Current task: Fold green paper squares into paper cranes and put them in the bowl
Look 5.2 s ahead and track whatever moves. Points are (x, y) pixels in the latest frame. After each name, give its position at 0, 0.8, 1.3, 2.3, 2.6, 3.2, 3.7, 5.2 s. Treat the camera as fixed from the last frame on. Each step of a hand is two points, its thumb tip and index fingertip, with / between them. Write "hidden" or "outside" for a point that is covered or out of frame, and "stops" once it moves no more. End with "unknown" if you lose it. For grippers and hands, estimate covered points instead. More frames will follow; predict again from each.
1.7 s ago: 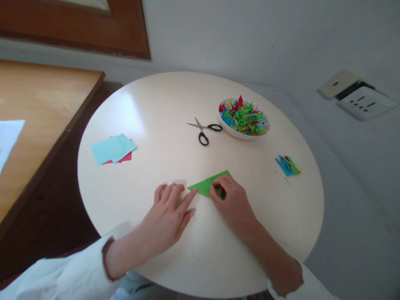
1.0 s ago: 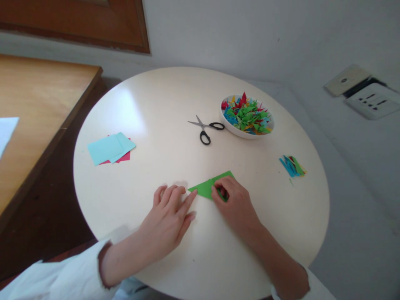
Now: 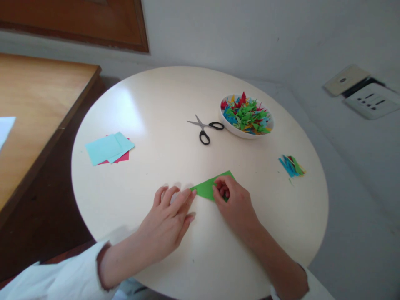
green paper sheet: (212, 186) (212, 186) (212, 186) (211, 186) (212, 187) (216, 191) (218, 192) (220, 187)
left hand: (192, 213)/(195, 194) (192, 213)/(198, 195) (191, 213)/(198, 195) (201, 219)/(202, 197) (211, 225)/(206, 197) (221, 229)/(218, 203) (219, 226)/(228, 207) (210, 226)/(210, 204)
right hand: (217, 187)/(215, 187) (217, 188)/(214, 190) (217, 187)/(214, 190) (216, 186)/(213, 189) (216, 186)/(213, 189) (224, 182)/(225, 181) (225, 180)/(228, 179) (221, 191)/(226, 180)

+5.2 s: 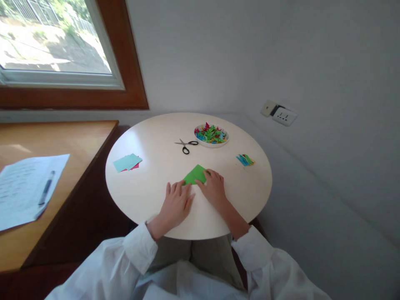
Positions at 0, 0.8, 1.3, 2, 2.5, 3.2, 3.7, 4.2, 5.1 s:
green paper sheet: (196, 175) (190, 184) (187, 187) (195, 173) (191, 185) (190, 178) stops
left hand: (191, 196)/(191, 186) (182, 177)/(184, 172) (185, 178)/(182, 173) (189, 174)/(188, 172) (181, 191)/(188, 189) (185, 185)/(184, 188) stops
right hand: (199, 179)/(202, 172) (190, 187)/(193, 174) (187, 193)/(189, 179) (200, 177)/(201, 173) (200, 189)/(195, 190) (198, 182)/(201, 187) stops

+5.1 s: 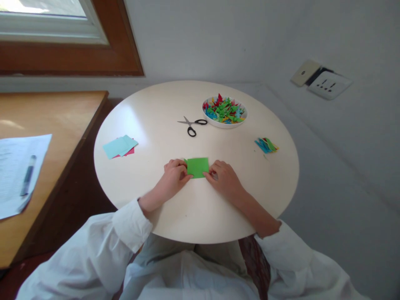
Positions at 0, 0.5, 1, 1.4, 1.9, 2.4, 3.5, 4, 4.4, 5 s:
left hand: (191, 175)/(186, 180) (189, 176)/(189, 171) (189, 175)/(200, 175) (188, 176)/(200, 177) (197, 188)/(200, 178) (200, 190)/(202, 178) (196, 191)/(199, 176) (197, 191)/(198, 177) (196, 192)/(198, 178) (190, 197)/(196, 182)
right hand: (206, 173)/(210, 178) (206, 173)/(210, 177) (206, 171)/(210, 176) (205, 172)/(210, 177) (205, 171)/(209, 176) (205, 171)/(210, 176) (205, 169)/(208, 173) (204, 169)/(207, 172) (203, 166)/(202, 165) (193, 165)/(189, 164)

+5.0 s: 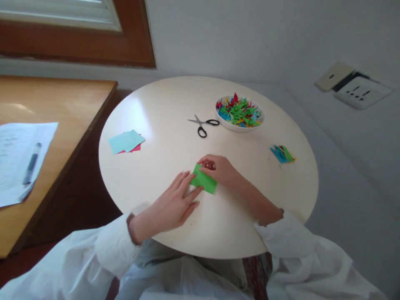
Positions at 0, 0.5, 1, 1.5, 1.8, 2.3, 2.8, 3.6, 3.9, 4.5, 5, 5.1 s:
left hand: (197, 204)/(204, 188) (197, 208)/(200, 190) (196, 208)/(199, 190) (198, 208)/(203, 191) (200, 210)/(206, 193) (203, 213)/(207, 193) (202, 212)/(206, 194) (206, 217)/(210, 197) (205, 217)/(209, 199) (202, 216)/(203, 196) (201, 217)/(204, 196) (201, 216)/(206, 195)
right hand: (202, 169)/(198, 167) (200, 169)/(197, 168) (199, 168)/(197, 170) (198, 169)/(198, 170) (199, 169)/(198, 170) (199, 169)/(198, 170) (198, 169)/(198, 171) (198, 169)/(198, 171) (198, 169)/(198, 170) (198, 171)/(202, 174) (199, 181)/(205, 181) (198, 182)/(204, 182)

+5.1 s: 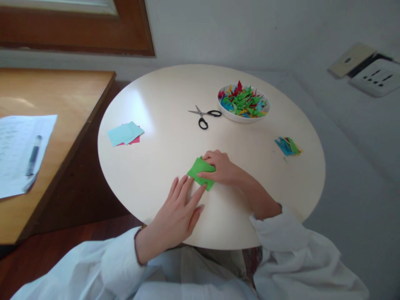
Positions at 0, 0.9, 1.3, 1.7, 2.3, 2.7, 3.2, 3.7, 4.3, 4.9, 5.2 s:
right hand: (198, 175)/(205, 175) (197, 176)/(206, 175) (197, 176)/(206, 175) (197, 177)/(206, 175) (196, 170)/(203, 171) (198, 170)/(204, 172) (198, 170)/(203, 172) (199, 170)/(203, 170) (203, 165)/(198, 154) (208, 158)/(206, 153) (209, 163)/(205, 158)

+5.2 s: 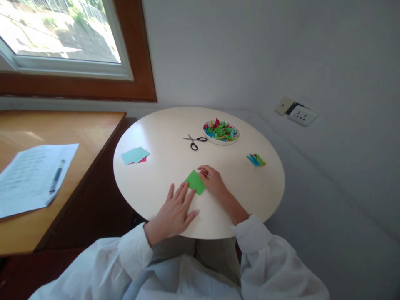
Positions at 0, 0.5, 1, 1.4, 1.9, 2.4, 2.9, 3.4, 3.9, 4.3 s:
green paper sheet: (196, 182) (196, 182) (196, 184) (196, 188) (197, 188) (199, 190) (196, 195) (195, 199) (200, 196) (204, 194)
right hand: (200, 174)/(197, 170) (203, 174)/(199, 170) (197, 196)/(193, 188) (198, 198)/(193, 191) (201, 195)/(197, 194) (202, 195)/(198, 197) (208, 188)/(206, 189) (205, 187)/(202, 190) (215, 184)/(213, 187) (216, 182)/(215, 185)

